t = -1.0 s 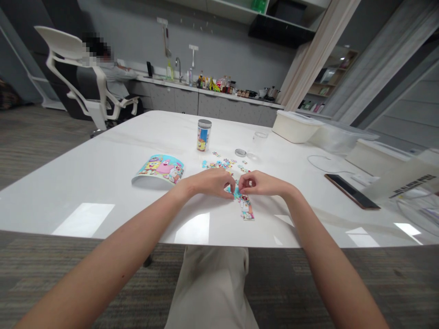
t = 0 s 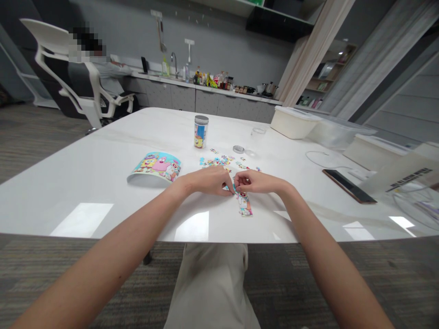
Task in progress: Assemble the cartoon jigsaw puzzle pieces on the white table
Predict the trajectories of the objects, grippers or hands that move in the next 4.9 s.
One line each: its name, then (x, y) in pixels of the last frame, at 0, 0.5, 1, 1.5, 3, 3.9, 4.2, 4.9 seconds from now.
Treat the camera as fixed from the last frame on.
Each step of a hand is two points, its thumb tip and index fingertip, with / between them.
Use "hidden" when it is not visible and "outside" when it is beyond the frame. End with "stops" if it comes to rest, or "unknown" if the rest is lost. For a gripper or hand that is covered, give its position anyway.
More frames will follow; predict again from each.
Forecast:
left hand: (229, 193)/(234, 196) (229, 193)/(233, 198) (229, 192)/(235, 196) (228, 185)/(232, 185) (202, 162)/(201, 163) (202, 163)/(200, 163) (204, 169)/(200, 170) (202, 176)/(206, 174)
right hand: (239, 192)/(238, 190) (240, 192)/(238, 190) (240, 193)/(237, 191) (243, 164)/(245, 170) (245, 182)/(242, 181) (246, 184)/(246, 182) (247, 183)/(246, 182) (242, 181)/(245, 180)

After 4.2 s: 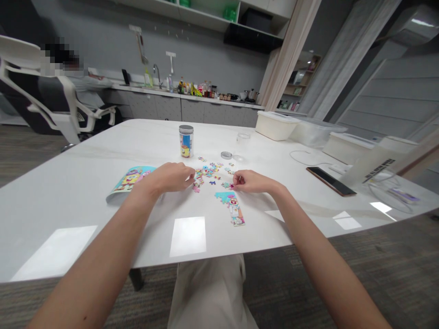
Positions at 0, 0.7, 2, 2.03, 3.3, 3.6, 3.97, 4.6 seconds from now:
pink cartoon-face puzzle piece: (196, 189) (197, 189) (219, 206) stops
left hand: (192, 179)/(189, 180) (191, 187)/(195, 184) (215, 209)/(217, 206) (215, 209)/(218, 206) (213, 196)/(210, 195) (192, 181)/(190, 178) (194, 181)/(192, 178) (212, 195)/(207, 194)
right hand: (237, 189)/(237, 188) (232, 188)/(235, 187) (228, 184)/(225, 186) (228, 184)/(225, 186) (237, 168)/(235, 170) (250, 169)/(248, 167) (251, 177)/(248, 175) (240, 185)/(238, 181)

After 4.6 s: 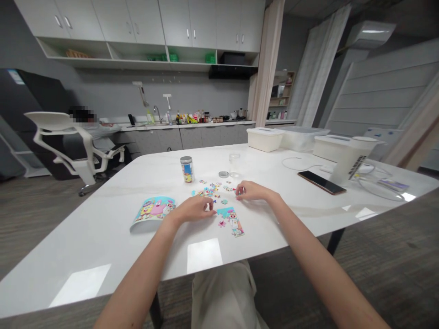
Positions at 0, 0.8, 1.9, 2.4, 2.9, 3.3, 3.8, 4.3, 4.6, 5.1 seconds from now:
pink cartoon-face puzzle piece: (222, 224) (220, 223) (217, 199) (220, 193) (219, 199) (219, 199) (214, 199) (209, 203) (205, 205) (200, 209)
left hand: (214, 212)/(210, 212) (217, 227)/(218, 223) (219, 198)/(216, 193) (219, 198)/(214, 195) (219, 200)/(215, 196) (216, 199)/(214, 199) (216, 199)/(212, 197) (205, 199)/(204, 192) (206, 198)/(205, 195) (202, 197)/(203, 197)
right hand: (238, 199)/(237, 196) (231, 203)/(227, 200) (222, 197)/(221, 193) (223, 191)/(221, 190) (222, 197)/(222, 194) (221, 197)/(223, 196) (223, 192)/(223, 192) (234, 196)/(228, 196) stops

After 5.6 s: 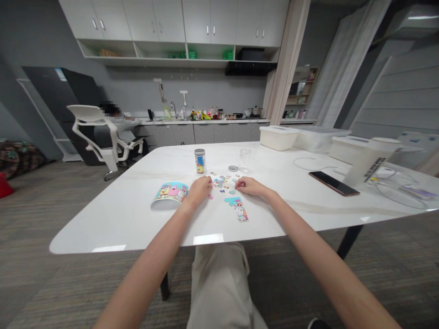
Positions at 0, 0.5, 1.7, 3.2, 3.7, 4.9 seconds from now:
small pink puzzle piece: (211, 184) (211, 182) (211, 181) (226, 197) (231, 203) (235, 209)
left hand: (209, 186)/(211, 185) (210, 187)/(211, 182) (210, 183)/(213, 181) (224, 198)/(224, 200) (228, 204)/(227, 204) (232, 210)/(234, 209)
right hand: (239, 189)/(236, 190) (238, 188)/(235, 190) (241, 189)/(235, 188) (234, 198)/(231, 195) (234, 203)/(231, 203) (239, 209)/(237, 206)

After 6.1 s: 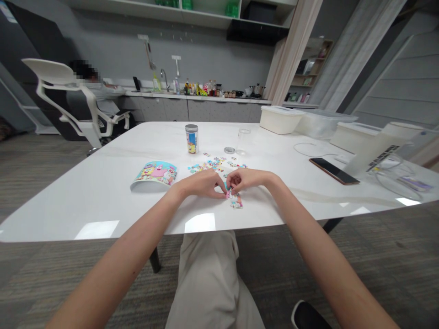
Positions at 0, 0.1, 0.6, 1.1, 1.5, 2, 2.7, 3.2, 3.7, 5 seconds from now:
left hand: (225, 197)/(227, 195) (225, 197)/(227, 196) (224, 195)/(227, 196) (224, 195)/(226, 196) (224, 196)/(225, 195) (223, 195)/(225, 194) (223, 195)/(227, 197) (223, 187)/(223, 188) (193, 163)/(193, 162) (202, 179)/(198, 170)

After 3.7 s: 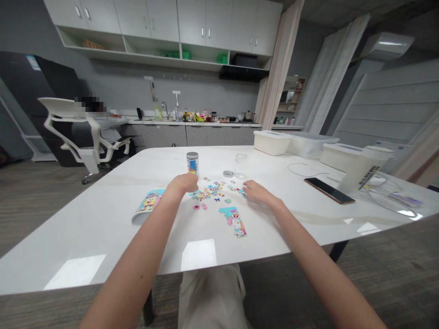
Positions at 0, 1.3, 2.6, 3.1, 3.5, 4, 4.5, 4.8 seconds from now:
left hand: (194, 189)/(194, 189) (204, 206)/(199, 196) (199, 186)/(203, 186) (190, 198)/(191, 194) (201, 194)/(200, 196) (206, 202)/(205, 194) (206, 196)/(205, 197) (206, 196)/(207, 192)
right hand: (243, 190)/(241, 186) (219, 184)/(217, 180) (227, 179)/(225, 186) (237, 196)/(232, 194) (225, 193)/(220, 190) (212, 205)/(213, 189) (218, 195)/(211, 189) (217, 194)/(213, 189)

